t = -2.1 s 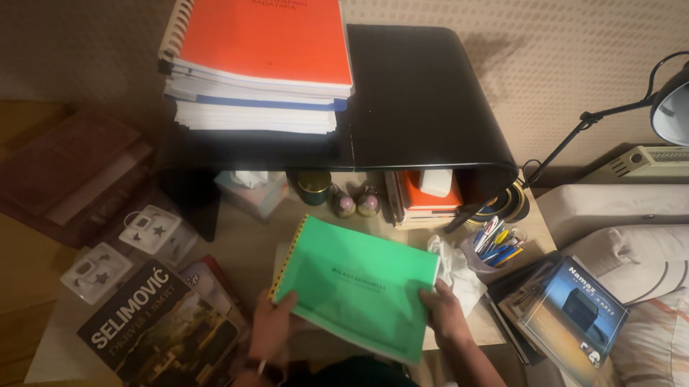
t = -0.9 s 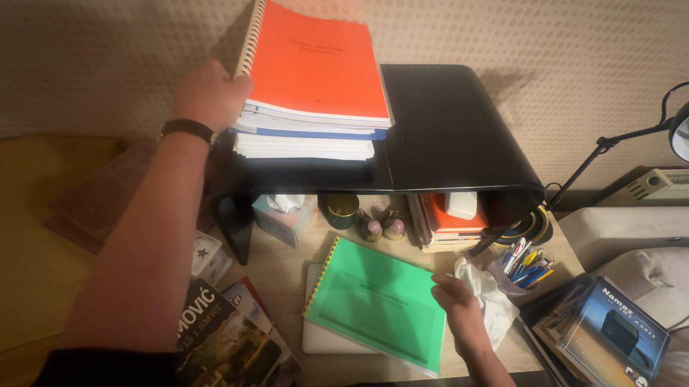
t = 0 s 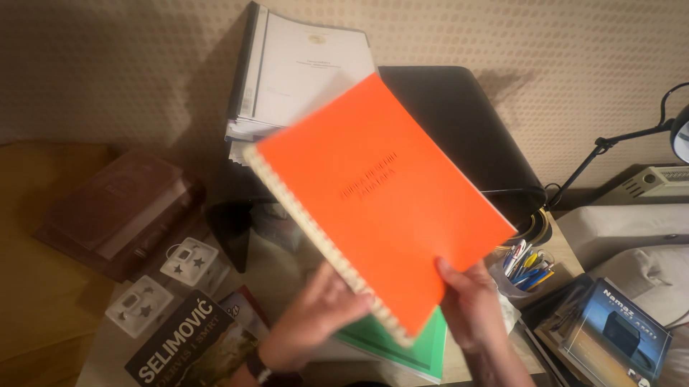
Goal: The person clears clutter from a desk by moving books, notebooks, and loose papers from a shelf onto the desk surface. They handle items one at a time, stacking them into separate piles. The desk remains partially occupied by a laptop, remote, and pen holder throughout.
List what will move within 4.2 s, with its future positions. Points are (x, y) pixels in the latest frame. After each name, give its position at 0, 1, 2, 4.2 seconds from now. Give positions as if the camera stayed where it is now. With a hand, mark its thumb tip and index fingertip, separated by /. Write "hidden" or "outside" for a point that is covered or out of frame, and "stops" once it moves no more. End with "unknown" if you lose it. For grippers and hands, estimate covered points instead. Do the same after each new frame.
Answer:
orange spiral-bound notebook: (379, 204) (400, 316) (328, 329) (328, 329)
white report in black-spined folder: (301, 75) (301, 75) (318, 72) (423, 318)
left hand: (367, 297)/(365, 245) (235, 94)/(202, 77) (245, 87)/(230, 85) (263, 148)/(275, 134)
right hand: (440, 265)/(452, 231) (457, 333)/(448, 319) (459, 330)/(468, 318) (486, 353)/(479, 351)

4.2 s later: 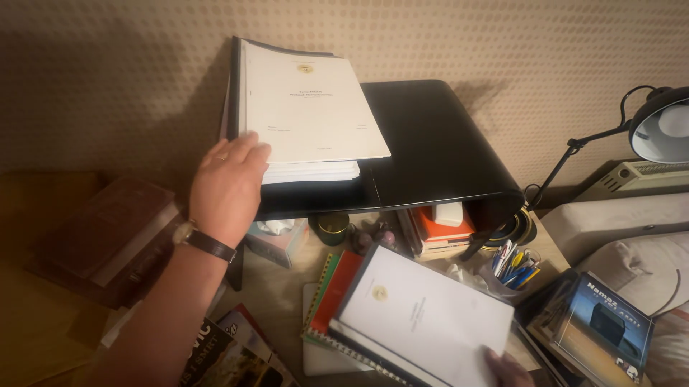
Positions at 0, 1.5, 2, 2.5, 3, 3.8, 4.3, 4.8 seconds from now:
white report in black-spined folder: (420, 317) (359, 299) (359, 299) (359, 299) (359, 299) (359, 299) hidden hidden
white stapled document: (309, 104) (356, 168) (458, 235) (468, 323) (388, 316) stops
white report in black-spined folder: hidden (281, 73) (281, 73) (313, 109) (315, 114) (327, 138) (401, 246) (458, 339)
left hand: (257, 164)/(268, 150) (324, 253)/(322, 240) (269, 213)/(268, 197) (239, 152)/(244, 156) (238, 170)/(233, 155) (265, 199)/(254, 182) (383, 344)/(382, 322) (264, 291)/(263, 275)
right hand: (481, 345)/(475, 344) (441, 208)/(421, 206) (500, 279)/(490, 271) (530, 344)/(521, 339) (443, 311)/(437, 299) (424, 290)/(419, 275) (442, 296)/(441, 311) (508, 372)/(502, 370)

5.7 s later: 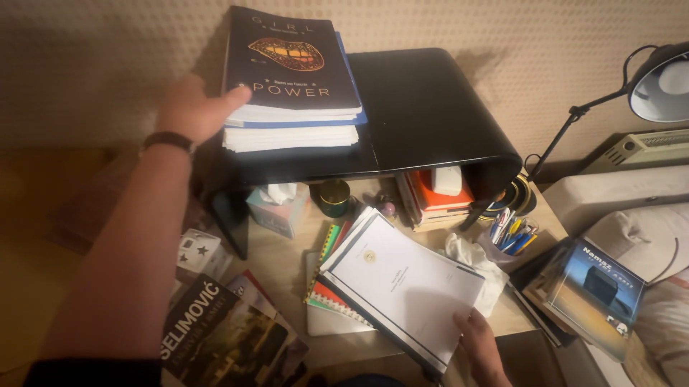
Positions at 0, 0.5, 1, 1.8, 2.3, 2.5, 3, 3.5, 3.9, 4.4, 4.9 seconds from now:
white report in black-spined folder: (402, 285) (397, 284) (352, 229) (352, 229) (352, 229) (352, 229) (352, 229) (352, 229) (352, 229) hidden hidden
dark Girl Power notebook: (289, 59) (288, 63) (273, 64) (354, 159) (441, 242) (443, 269) (409, 284) (396, 280) stops
colorful fruit-patterned notebook: hidden (270, 62) (270, 62) (270, 62) (270, 62) (270, 62) (288, 66) (280, 72) (269, 72) (362, 170) (441, 251)
left hand: (248, 92)/(218, 96) (253, 94)/(235, 101) (210, 80)/(211, 86) (351, 263)/(341, 246) (261, 143)/(232, 119) (252, 109)/(222, 110) (258, 107)/(220, 95) (234, 101)/(222, 126) (212, 105)/(220, 114) (295, 243)/(301, 226) (374, 325)/(379, 304)
right hand: (457, 316)/(448, 309) (456, 321)/(451, 320) (452, 318)/(453, 311) (427, 246)/(446, 253) (531, 298)/(524, 296) (524, 317)/(535, 309) (484, 325)/(481, 318) (462, 320)/(455, 313) (476, 314)/(480, 303) (475, 264)/(446, 249) (492, 290)/(489, 267)

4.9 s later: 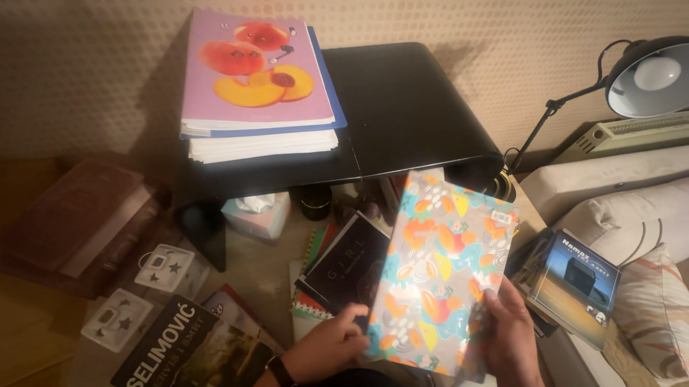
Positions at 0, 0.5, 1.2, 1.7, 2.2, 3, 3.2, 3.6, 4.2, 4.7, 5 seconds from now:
colorful fruit-patterned notebook: (441, 274) (410, 301) (382, 291) (328, 267) stops
pink peach notebook: (256, 70) (256, 70) (251, 70) (238, 76) (347, 193) (478, 283) (452, 290) (396, 297) (398, 292) (337, 274) (337, 274)
pink peach notebook: hidden hidden hidden hidden (252, 78) (252, 78) (255, 76) (264, 75) (247, 76) (249, 100) (394, 198)
left hand: (367, 338)/(370, 312) (289, 261)/(289, 242) (217, 115)/(190, 135) (177, 112)/(183, 119) (289, 256)/(298, 246) (199, 152)/(179, 141) (211, 117)/(171, 111) (224, 110)/(212, 128) (186, 109)/(176, 132) (175, 145)/(169, 141) (295, 256)/(293, 241)
right hand: (484, 293)/(479, 269) (441, 287)/(432, 275) (421, 266)/(416, 262) (427, 258)/(421, 248) (424, 239)/(408, 223) (523, 321)/(515, 294) (498, 315)/(491, 299) (432, 302)/(420, 302) (441, 292)/(439, 294) (441, 281)/(432, 276) (483, 270)/(452, 257)

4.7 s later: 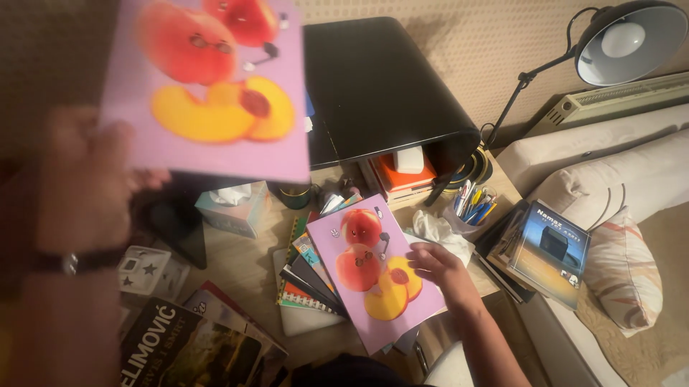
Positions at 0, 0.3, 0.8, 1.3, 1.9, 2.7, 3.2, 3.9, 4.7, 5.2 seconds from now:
pink peach notebook: (207, 75) (370, 173) (443, 261) (399, 266) (374, 271) (374, 271) (374, 271) hidden hidden hidden
blue plastic folder: (296, 61) (296, 61) (296, 61) (296, 61) (217, 56) (424, 224) (439, 265) (371, 280) (361, 265) (361, 265)
blue Informatika book: hidden hidden hidden hidden hidden (219, 59) (219, 59) (219, 59) (210, 68) (288, 104)
left hand: (126, 128)/(118, 124) (272, 239)/(270, 224) (338, 296)/(339, 274) (117, 121)/(133, 125) (141, 81)/(142, 80) (339, 277)/(346, 255) (355, 314)/(354, 293) (173, 118)/(136, 112) (155, 97)/(140, 106) (238, 162)/(235, 155)
right hand: (421, 252)/(411, 249) (459, 237)/(430, 228) (483, 276)/(478, 269) (437, 256)/(429, 252) (419, 260)/(417, 250) (483, 244)/(482, 239) (490, 282)/(489, 272) (419, 269)/(414, 266) (368, 183)/(362, 174) (359, 147)/(357, 145)

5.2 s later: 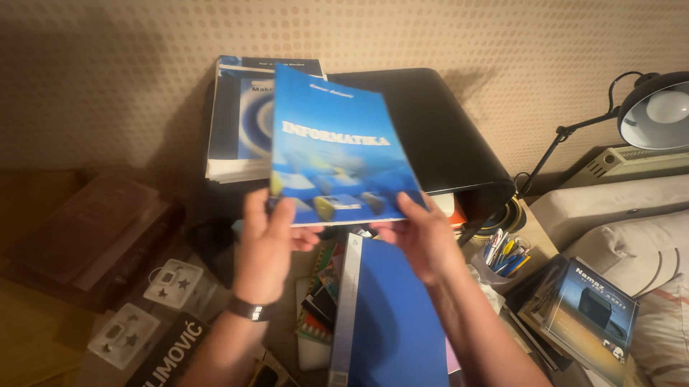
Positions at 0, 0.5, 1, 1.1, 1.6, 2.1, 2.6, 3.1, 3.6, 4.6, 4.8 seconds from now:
blue Informatika book: (339, 151) (435, 137) (420, 119) stops
macroeconomics book with blue circle: (243, 116) (243, 116) (243, 116) (243, 116) (279, 113) (268, 118) (311, 159) (433, 105) (445, 109) (432, 114) (432, 114)
left hand: (287, 198)/(284, 190) (320, 210)/(310, 188) (245, 146)/(207, 151) (247, 146)/(208, 151) (229, 145)/(210, 155) (213, 152)/(213, 170) (283, 218)/(277, 200) (333, 216)/(323, 190) (246, 147)/(210, 146) (242, 149)/(222, 139) (241, 158)/(221, 146)
right hand: (400, 192)/(398, 190) (485, 179)/(490, 169) (478, 138)/(482, 135) (480, 136)/(483, 136) (449, 151)/(458, 133) (337, 191)/(336, 163) (362, 191)/(358, 195) (471, 157)/(473, 153) (480, 135)/(479, 141) (345, 157)/(345, 150) (356, 163)/(352, 153)

